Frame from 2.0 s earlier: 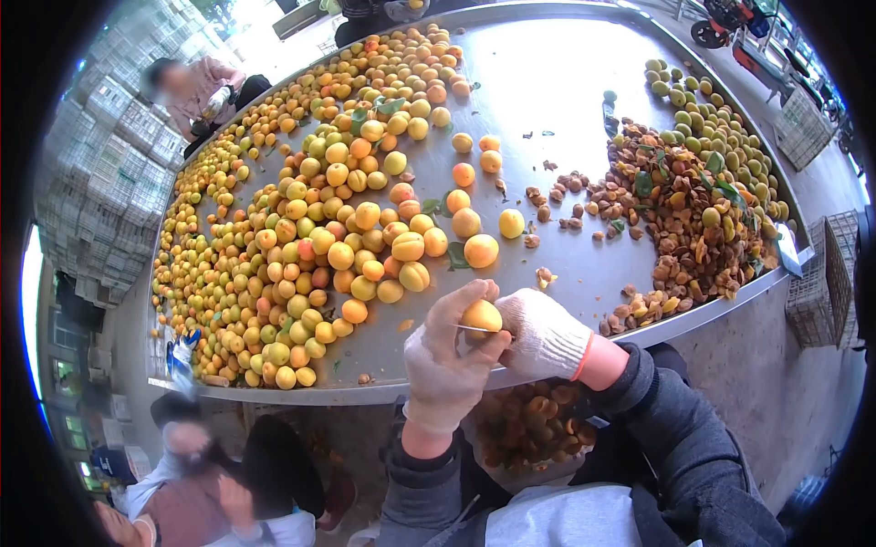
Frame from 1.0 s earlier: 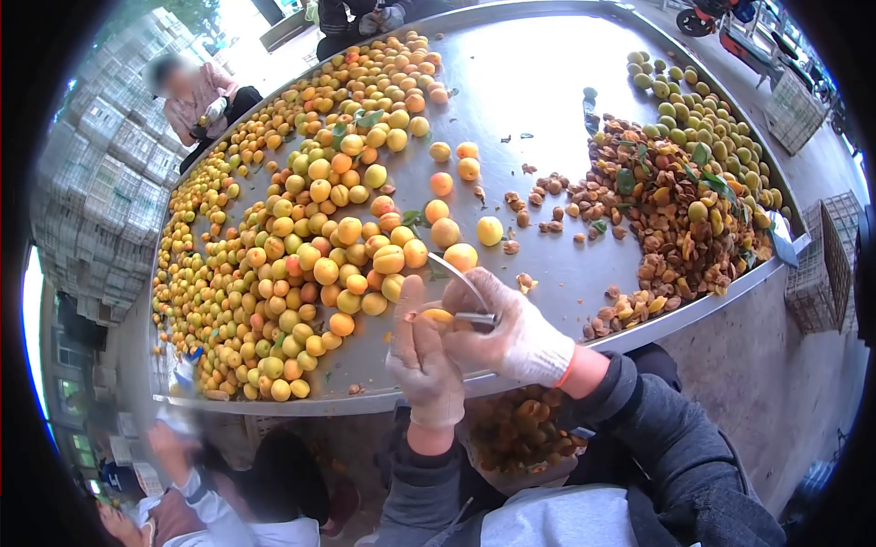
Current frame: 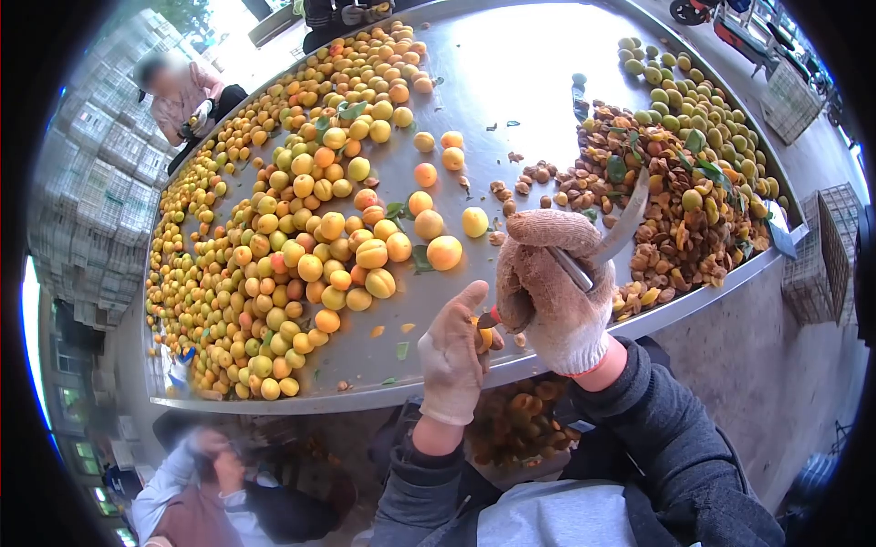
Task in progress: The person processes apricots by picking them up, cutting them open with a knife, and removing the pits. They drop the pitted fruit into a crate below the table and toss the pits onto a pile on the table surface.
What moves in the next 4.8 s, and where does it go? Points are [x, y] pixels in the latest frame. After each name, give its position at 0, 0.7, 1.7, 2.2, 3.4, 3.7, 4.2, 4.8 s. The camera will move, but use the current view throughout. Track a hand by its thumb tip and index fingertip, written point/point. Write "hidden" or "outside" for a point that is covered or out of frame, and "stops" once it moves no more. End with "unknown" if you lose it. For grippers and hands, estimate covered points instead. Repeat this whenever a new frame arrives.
curved knife with red-collared pitting end: [582, 268] [588, 267] [537, 247] [532, 254] [483, 319] [493, 270] [596, 212] [575, 222]
yellow-orange apricot: [482, 334] [493, 347] [479, 356] [491, 343] [457, 321] [449, 315] hidden hidden
large orange apricot: [443, 252] [443, 252] [443, 252] [443, 252] [443, 252] [443, 252] [446, 252] [486, 276]
left hand: [465, 306]/[480, 291] [474, 312]/[491, 292] [467, 315]/[483, 289] [477, 316]/[482, 289] [447, 305]/[455, 283] [435, 302]/[446, 282] [446, 264]/[434, 239] [497, 273]/[476, 255]
right hand: [523, 253]/[510, 225] [507, 269]/[495, 249] [516, 214]/[506, 194] [515, 218]/[501, 198] [482, 328]/[473, 312] [499, 284]/[495, 271] [569, 203]/[554, 197] [544, 217]/[530, 211]

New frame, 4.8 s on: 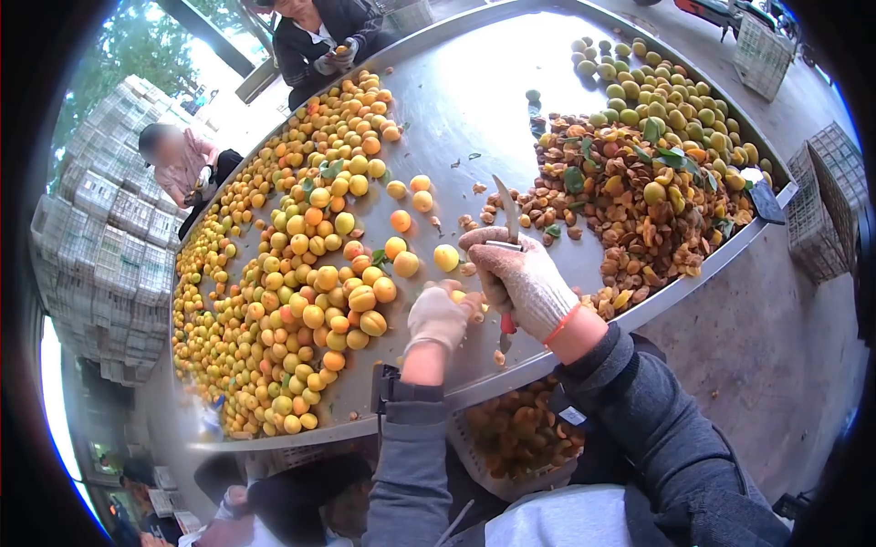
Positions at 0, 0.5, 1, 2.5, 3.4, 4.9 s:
curved knife with red-collared pitting end: [509, 249] [450, 312] [450, 300] [436, 345] [447, 311] [468, 282]
large orange apricot: [465, 304] [426, 320] [386, 323] [409, 330] [428, 333] [450, 365]
left hand: [470, 300]/[452, 287] [395, 317]/[423, 294] [374, 333]/[388, 298] [427, 336]/[387, 309] [431, 339]/[399, 306] [417, 333]/[452, 315]
right hand: [477, 251]/[467, 247] [426, 328]/[427, 296] [433, 318]/[430, 306] [427, 359]/[422, 355] [429, 333]/[425, 314] [452, 246]/[442, 237]

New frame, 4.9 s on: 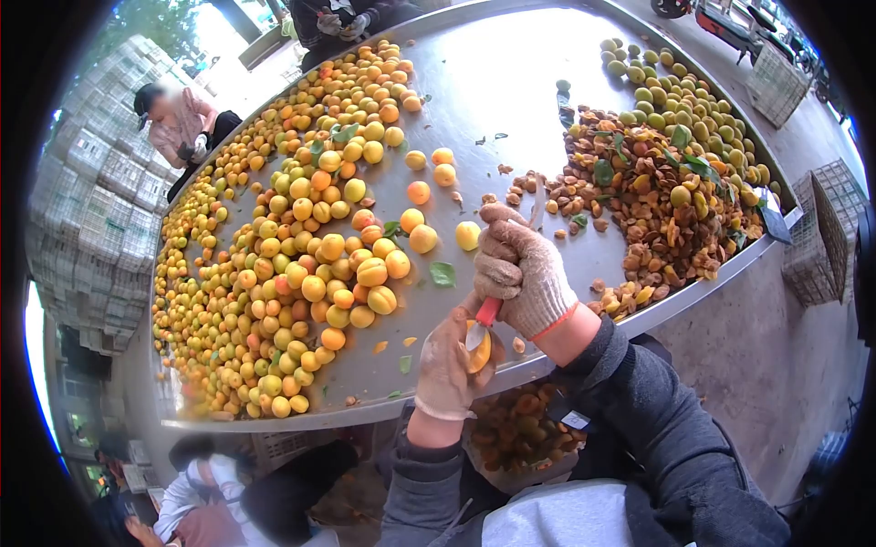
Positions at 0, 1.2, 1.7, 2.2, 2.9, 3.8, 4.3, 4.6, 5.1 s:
curved knife with red-collared pitting end: [515, 260] [512, 266] [495, 293] [470, 312] [456, 330] [465, 317] [451, 329] [503, 281] [497, 290]
golden apricot: [361, 316] hidden [402, 307] [415, 309] [406, 308] [433, 307] [431, 319] [424, 312] [440, 325]
yellow apricot: [382, 299] [382, 299] [396, 286] [425, 335] stops
left hand: [453, 313]/[486, 295] [374, 316]/[360, 303] [398, 311]/[392, 293] [399, 319]/[409, 278] [414, 325]/[401, 284] [458, 322]/[417, 288] [449, 331]/[422, 294] [432, 322]/[400, 289] [427, 321]/[426, 296]
right hand: [501, 219]/[490, 208] [485, 282]/[486, 265] [475, 305]/[469, 291] [455, 330]/[449, 319] [456, 344]/[443, 336] [453, 332]/[443, 319] [446, 362]/[444, 357] [466, 323]/[458, 305] [469, 321]/[460, 306]

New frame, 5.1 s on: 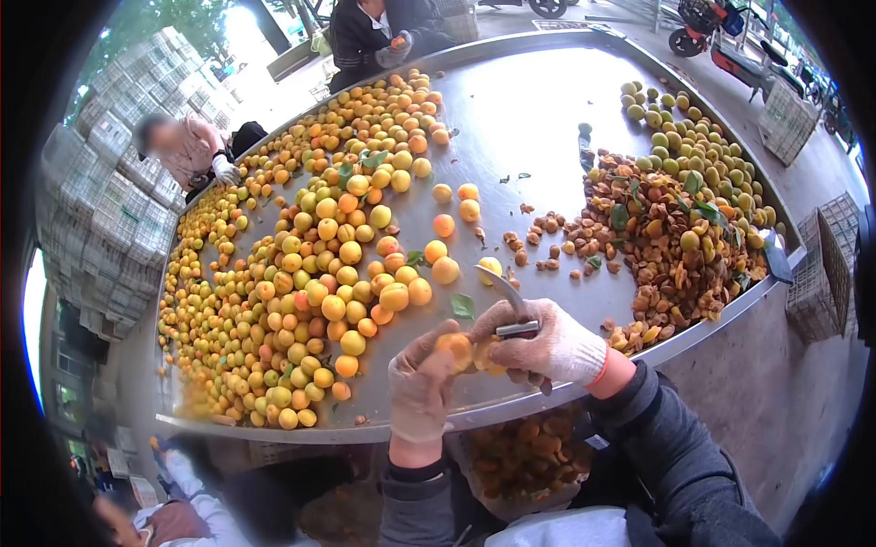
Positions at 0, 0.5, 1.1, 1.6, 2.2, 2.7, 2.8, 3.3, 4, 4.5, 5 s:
curved knife with red-collared pitting end: [520, 324] [511, 328] [521, 314] [612, 268] [590, 268] [466, 350] [475, 349] [543, 293] [519, 319] [487, 359] [487, 366]
golden apricot: [465, 353] [476, 366] [485, 358] [507, 348] [490, 337] [462, 334] [457, 334] [499, 422] hidden hidden hidden
small orange apricot: [346, 365] [346, 365] [346, 365] [346, 365] [346, 365] [346, 365] [346, 365] [346, 365] [381, 354] [428, 343] [434, 343]
left hand: [452, 349]/[452, 325] [466, 359]/[488, 350] [483, 368]/[493, 355] [509, 356]/[512, 346] [485, 347]/[497, 328] [472, 357]/[463, 330] [472, 360]/[463, 333] [471, 416]/[500, 390] [391, 360]/[376, 339] [401, 350]/[429, 316] [418, 358]/[424, 312]
right hand: [493, 351]/[484, 337] [488, 352]/[477, 341] [499, 329]/[485, 330] [585, 242]/[576, 222] [575, 229]/[562, 217] [476, 360]/[466, 335] [474, 366]/[466, 342] [511, 309]/[516, 278] [496, 335]/[488, 325] [481, 370]/[467, 359] [480, 381]/[464, 372]

